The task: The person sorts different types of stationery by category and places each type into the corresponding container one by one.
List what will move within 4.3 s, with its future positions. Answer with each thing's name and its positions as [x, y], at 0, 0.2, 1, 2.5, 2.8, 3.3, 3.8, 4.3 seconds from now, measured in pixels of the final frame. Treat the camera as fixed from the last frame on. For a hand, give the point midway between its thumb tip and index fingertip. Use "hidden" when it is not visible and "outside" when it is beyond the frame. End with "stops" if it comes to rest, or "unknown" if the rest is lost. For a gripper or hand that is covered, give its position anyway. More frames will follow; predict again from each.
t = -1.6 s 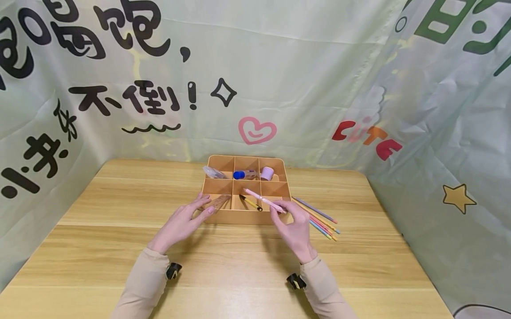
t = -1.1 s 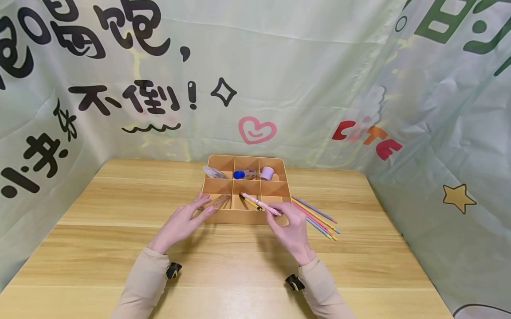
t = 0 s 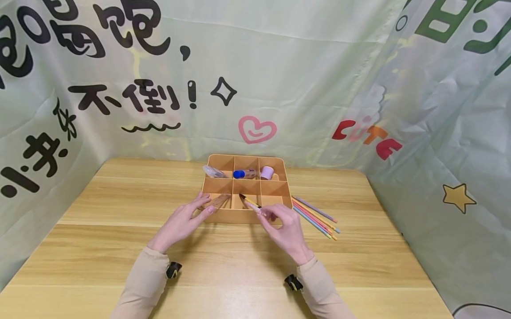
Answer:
right hand: [264, 216] [265, 215] [274, 209] [306, 201] [309, 202] [306, 211] [309, 218] [309, 220]

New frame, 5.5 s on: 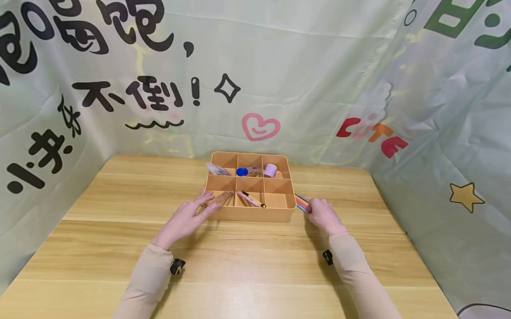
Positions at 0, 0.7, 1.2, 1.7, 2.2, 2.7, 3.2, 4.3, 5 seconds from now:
light blue pencil: [303, 209] [304, 211] [313, 209] [311, 196] [311, 190] [312, 183] [307, 183] [297, 194] [289, 197]

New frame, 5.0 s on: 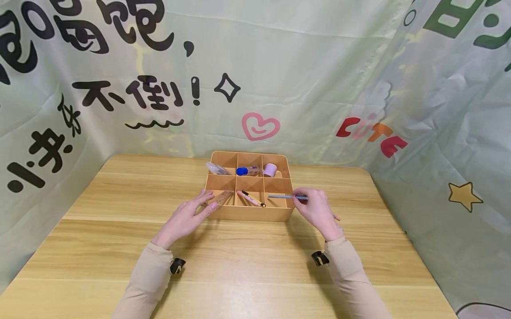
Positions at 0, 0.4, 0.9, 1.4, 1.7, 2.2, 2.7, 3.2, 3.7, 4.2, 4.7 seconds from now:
coral pencil with yellow eraser: [306, 208] [306, 208] [306, 208] [306, 208] hidden hidden hidden hidden hidden [307, 208] [312, 219]
right hand: [296, 197] [299, 197] [306, 193] [312, 194] [309, 200] [308, 203] [307, 208] [307, 210] [307, 211] [312, 217] [315, 222]

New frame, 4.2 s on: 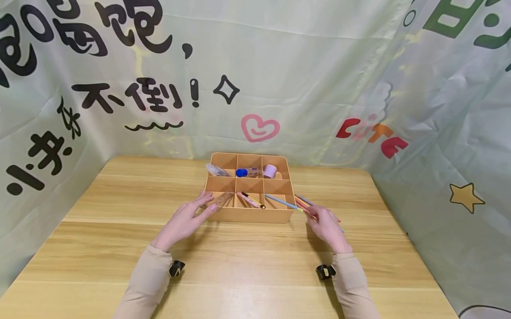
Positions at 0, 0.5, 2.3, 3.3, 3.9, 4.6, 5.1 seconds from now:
coral pencil with yellow eraser: [305, 211] [311, 222] [318, 203] [317, 196] [322, 189] stops
right hand: [312, 219] [315, 224] [323, 204] [324, 200] [330, 196] stops

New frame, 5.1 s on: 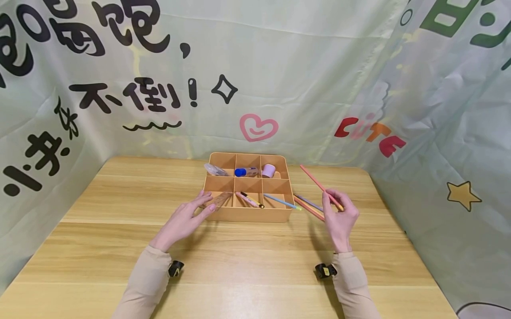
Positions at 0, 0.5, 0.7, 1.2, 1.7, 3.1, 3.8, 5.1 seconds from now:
coral pencil with yellow eraser: [322, 188] [318, 190] [315, 192] [308, 195] [304, 198] [297, 200] [294, 200] [289, 204]
right hand: [331, 193] [327, 195] [325, 197] [318, 199] [313, 201] [307, 202] [305, 202] [315, 199]

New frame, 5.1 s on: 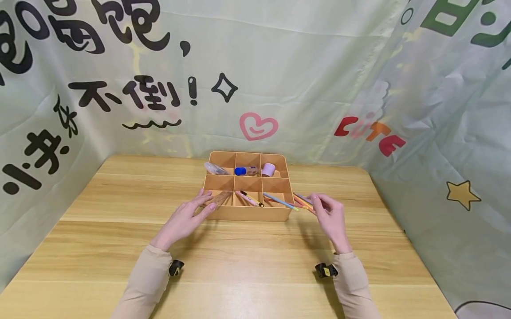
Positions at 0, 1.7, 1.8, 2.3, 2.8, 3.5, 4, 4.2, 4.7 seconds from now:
pink pencil: [311, 211] [311, 211] [311, 211] [314, 214] [313, 220] [313, 221] [314, 218] [312, 206] [315, 196]
right hand: [315, 198] [324, 219] [324, 219] [324, 222] [324, 226] [324, 226] [324, 223] [326, 218] [331, 205]

